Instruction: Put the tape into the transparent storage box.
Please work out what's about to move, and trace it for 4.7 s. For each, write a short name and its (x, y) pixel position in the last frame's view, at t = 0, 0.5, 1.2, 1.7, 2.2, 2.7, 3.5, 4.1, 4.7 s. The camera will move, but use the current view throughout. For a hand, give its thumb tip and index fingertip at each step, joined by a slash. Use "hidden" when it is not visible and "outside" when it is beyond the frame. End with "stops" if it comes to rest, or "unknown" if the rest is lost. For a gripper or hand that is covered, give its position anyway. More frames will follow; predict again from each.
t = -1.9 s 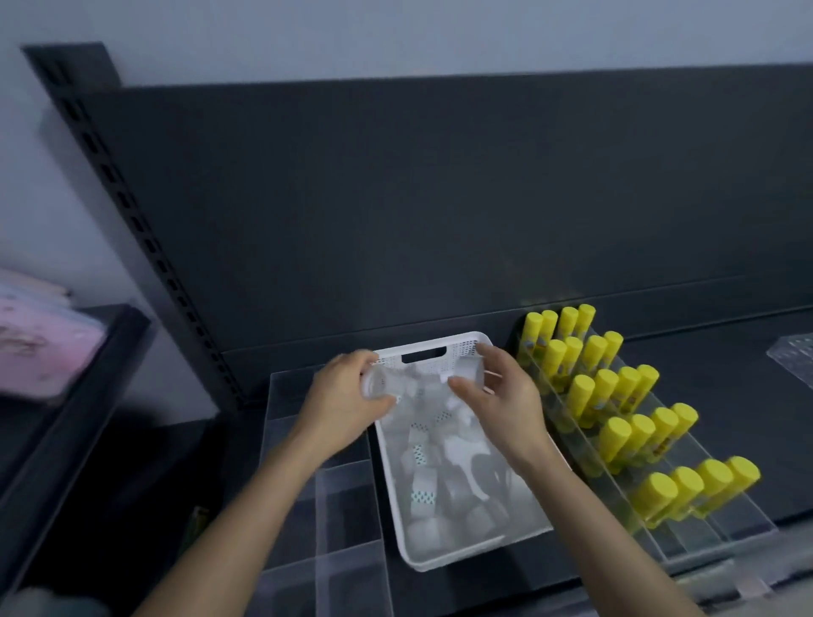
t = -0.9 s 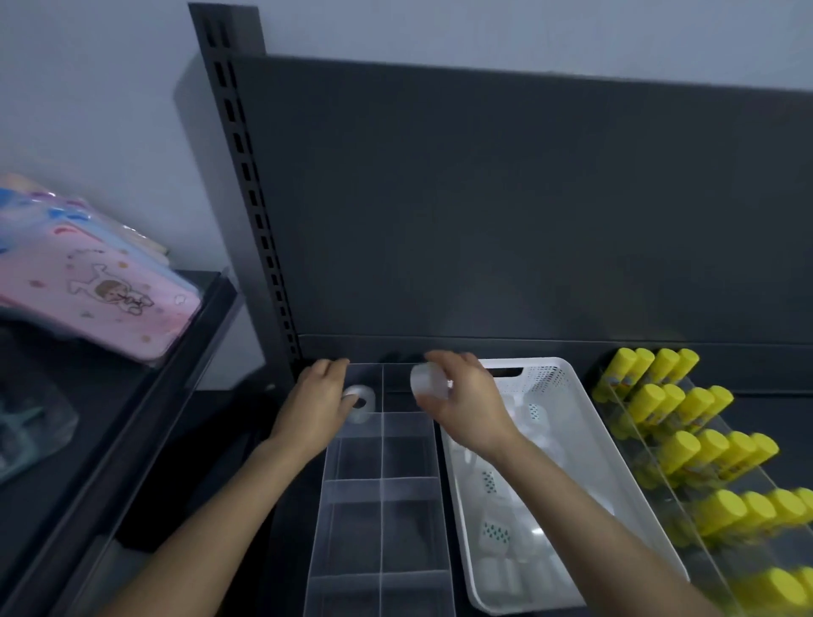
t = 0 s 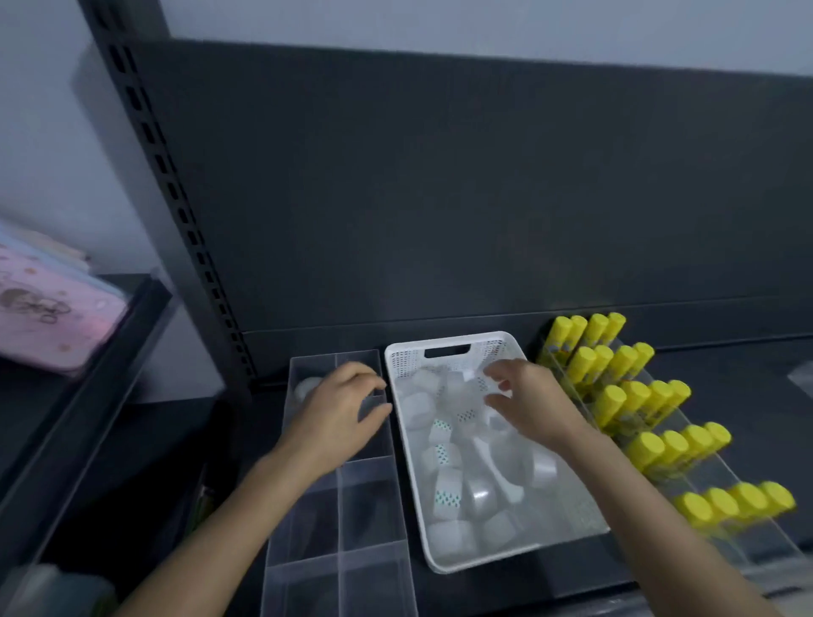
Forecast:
clear tape roll: hidden hidden (463, 412) (416, 382) (333, 358) (308, 359) (321, 384) (313, 382) (313, 382)
clear tape roll: hidden hidden (513, 408) (459, 383) (401, 363) (353, 370) stops
left hand: (392, 399)/(386, 382) (413, 423)/(445, 419) (467, 426)/(460, 398) (427, 387)/(424, 361) (340, 361)/(337, 344) (318, 365)/(316, 336) (315, 384)/(327, 360) (432, 455)/(468, 442) (455, 439)/(456, 405)
right hand: (488, 397)/(484, 371) (508, 431)/(498, 413) (503, 421)/(514, 377) (449, 393)/(462, 354) (393, 376)/(399, 343) (368, 371)/(363, 355) (434, 368)/(420, 354) (487, 423)/(474, 400) (471, 427)/(476, 397)

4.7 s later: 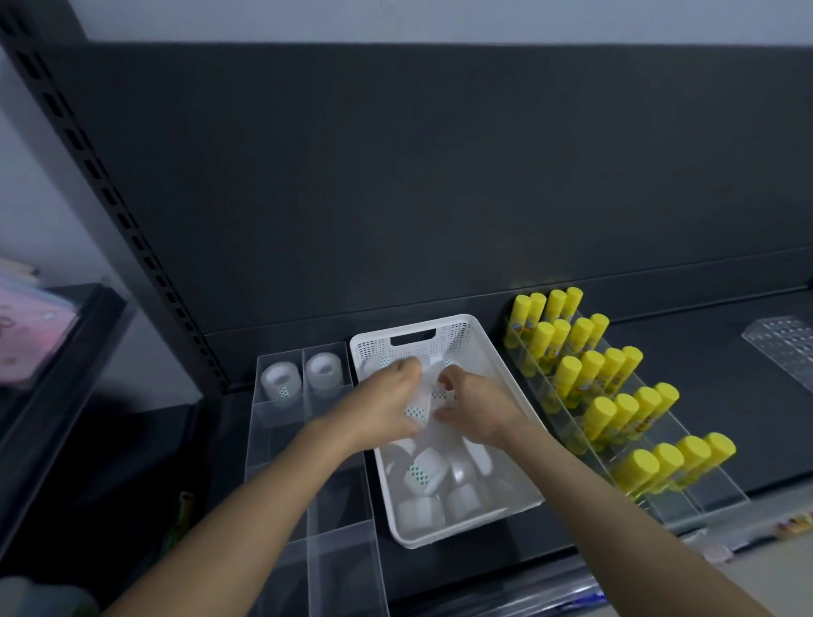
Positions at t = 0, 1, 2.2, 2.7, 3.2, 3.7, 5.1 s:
clear tape roll: (417, 402) (276, 426) (285, 435) hidden hidden hidden hidden
clear tape roll: (442, 392) (322, 419) (333, 426) (333, 426) (333, 426) (333, 426) hidden
clear tape roll: hidden hidden (421, 456) (363, 394) (313, 406) (275, 424) (278, 430)
clear tape roll: hidden hidden hidden hidden (427, 406) (349, 382) (326, 417)
left hand: (418, 420)/(418, 387) (282, 428)/(274, 410) (418, 468)/(423, 435) (383, 408)/(364, 378) (336, 416)/(320, 372) (273, 430)/(283, 413) (405, 441)/(409, 428)
right hand: (437, 408)/(442, 379) (324, 414)/(327, 397) (455, 459)/(448, 435) (430, 445)/(429, 420) (399, 425)/(416, 395) (341, 401)/(338, 361) (457, 496)/(483, 493)

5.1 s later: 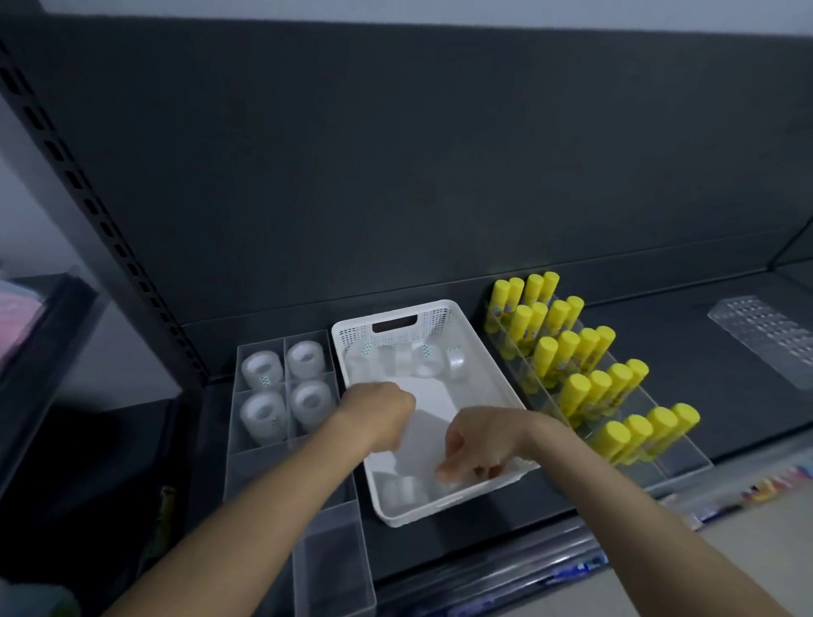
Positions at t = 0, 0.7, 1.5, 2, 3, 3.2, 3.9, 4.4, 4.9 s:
clear tape roll: hidden (286, 374) (257, 496) (271, 500) (271, 500) (271, 500) (271, 500) hidden hidden
clear tape roll: (447, 478) (364, 377) (311, 472) (315, 475) (323, 479) (323, 479) (323, 479) hidden hidden
clear tape roll: hidden hidden hidden hidden (371, 399) (362, 388) (271, 445) (261, 488) (260, 484)
clear tape roll: hidden hidden hidden hidden hidden (417, 371) (337, 415) (307, 466) (307, 464)
left hand: (390, 425)/(393, 412) (298, 388)/(298, 341) (271, 495)/(290, 443) (399, 462)/(421, 430) (384, 401)/(374, 353) (374, 394)/(367, 358) (288, 460)/(276, 429) (267, 499)/(267, 453) (286, 479)/(270, 420)
right hand: (440, 474)/(466, 471) (357, 385)/(358, 351) (316, 473)/(305, 450) (433, 389)/(405, 386) (432, 355)/(430, 347) (424, 380)/(422, 366) (326, 446)/(318, 392) (316, 471)/(296, 429) (320, 471)/(285, 426)

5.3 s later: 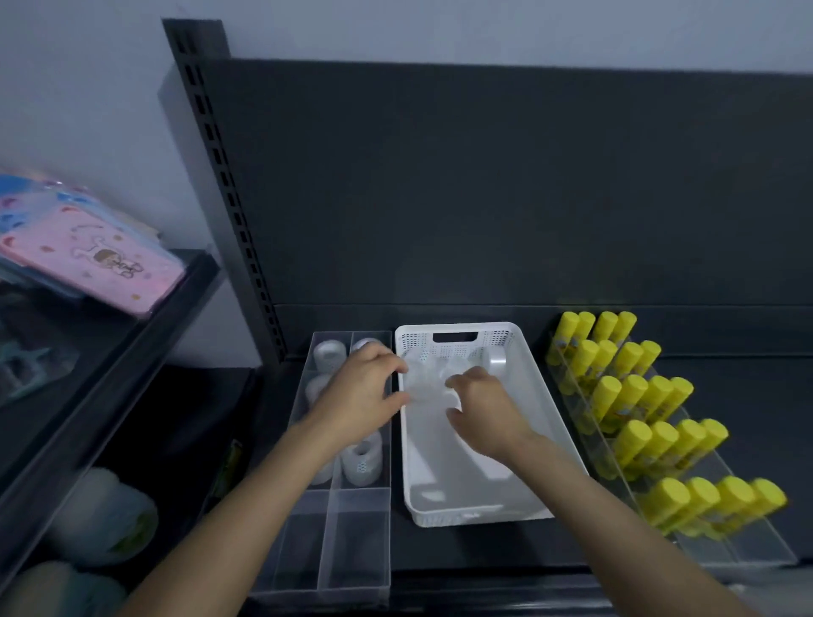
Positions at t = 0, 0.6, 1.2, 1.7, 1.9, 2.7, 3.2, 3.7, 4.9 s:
clear tape roll: hidden (430, 382) (411, 377) (317, 472) (311, 509) (308, 533) stops
clear tape roll: hidden (454, 371) (443, 362) (364, 470) (364, 504) (358, 532) stops
clear tape roll: hidden hidden hidden (416, 363) (416, 363) (416, 363) (416, 363) hidden (304, 483)
clear tape roll: (492, 360) (492, 360) (492, 360) (492, 360) (492, 360) (492, 360) (492, 360) hidden (350, 483)
left hand: (409, 388)/(409, 362) (433, 389)/(426, 370) (433, 391)/(403, 371) (327, 494)/(341, 449) (316, 536)/(326, 498) (321, 535)/(332, 481) (416, 414)/(422, 388) (420, 361)/(427, 353) (317, 515)/(334, 449)
right hand: (452, 404)/(448, 379) (454, 376)/(467, 364) (442, 369)/(446, 351) (354, 492)/(354, 448) (347, 524)/(342, 487) (366, 524)/(344, 484) (477, 413)/(478, 389) (494, 378)/(485, 350) (358, 503)/(346, 454)

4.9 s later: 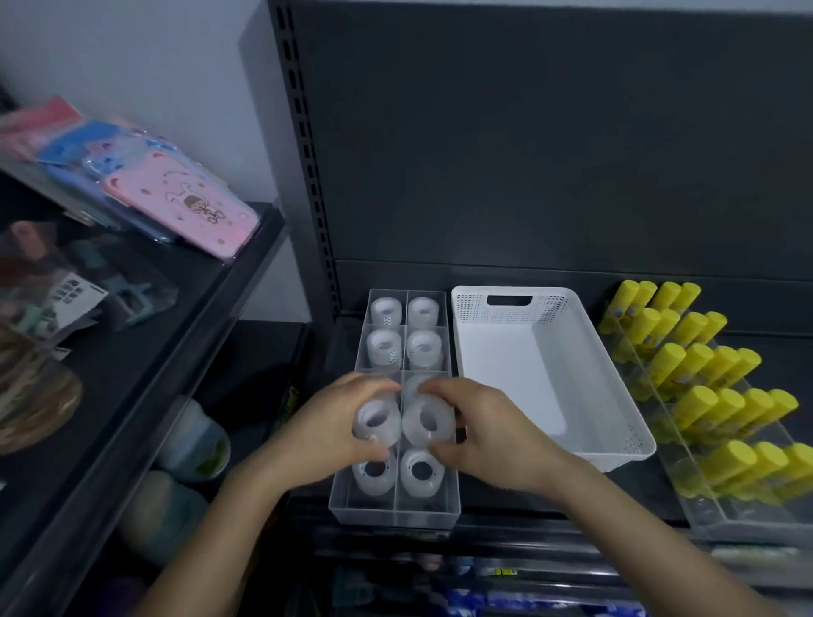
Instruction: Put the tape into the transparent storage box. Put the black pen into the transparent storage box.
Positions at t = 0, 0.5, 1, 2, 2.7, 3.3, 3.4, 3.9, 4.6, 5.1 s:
white plastic basket: (541, 374) (541, 374) (541, 374) (529, 378) (552, 371) (738, 443) (803, 469) outside outside outside
clear tape roll: (377, 421) (370, 463) (369, 464) (361, 458) (361, 458) (361, 458) (361, 458) hidden hidden hidden
clear tape roll: (428, 420) (422, 464) (420, 464) (434, 472) (434, 472) (434, 472) (434, 472) hidden hidden hidden
left hand: (391, 449)/(407, 391) (380, 477)/(393, 421) (370, 476)/(394, 423) (463, 355)/(459, 328) (472, 341)/(475, 363) (607, 368)/(596, 400) (664, 384)/(658, 419) outside outside outside
right hand: (431, 440)/(418, 397) (423, 474)/(417, 433) (426, 466)/(406, 410) (583, 372)/(594, 346) (615, 372)/(631, 339) outside outside outside unknown

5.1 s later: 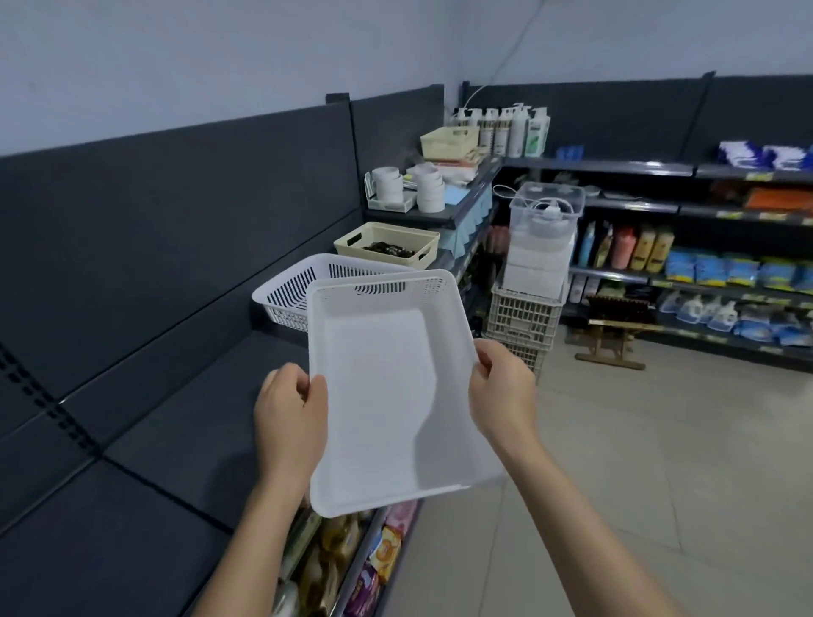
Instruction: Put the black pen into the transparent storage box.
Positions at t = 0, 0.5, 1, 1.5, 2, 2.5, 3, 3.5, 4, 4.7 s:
white plastic basket: (396, 389) (434, 269) (382, 234) (368, 253) (386, 239) stops
cream basket of black pens: (387, 244) (387, 244) (387, 244) (387, 244) (387, 244) (391, 252) (395, 243) (384, 214) (367, 260) (284, 435)
left hand: (311, 379)/(301, 403) (366, 286)/(367, 298) (318, 262)/(322, 272) (307, 292)/(316, 291) (357, 250)/(358, 248) (377, 249)/(378, 255) (377, 247)/(387, 249) (377, 214)/(387, 212) (368, 267)/(362, 257) (274, 498)/(262, 487)
right hand: (486, 369)/(463, 362) (476, 252)/(458, 249) (404, 222)/(388, 221) (376, 248)/(374, 253) (380, 227)/(378, 233) (406, 233)/(404, 234) (413, 227)/(417, 227) (399, 195)/(406, 200) (377, 231)/(386, 239) (293, 365)/(292, 376)

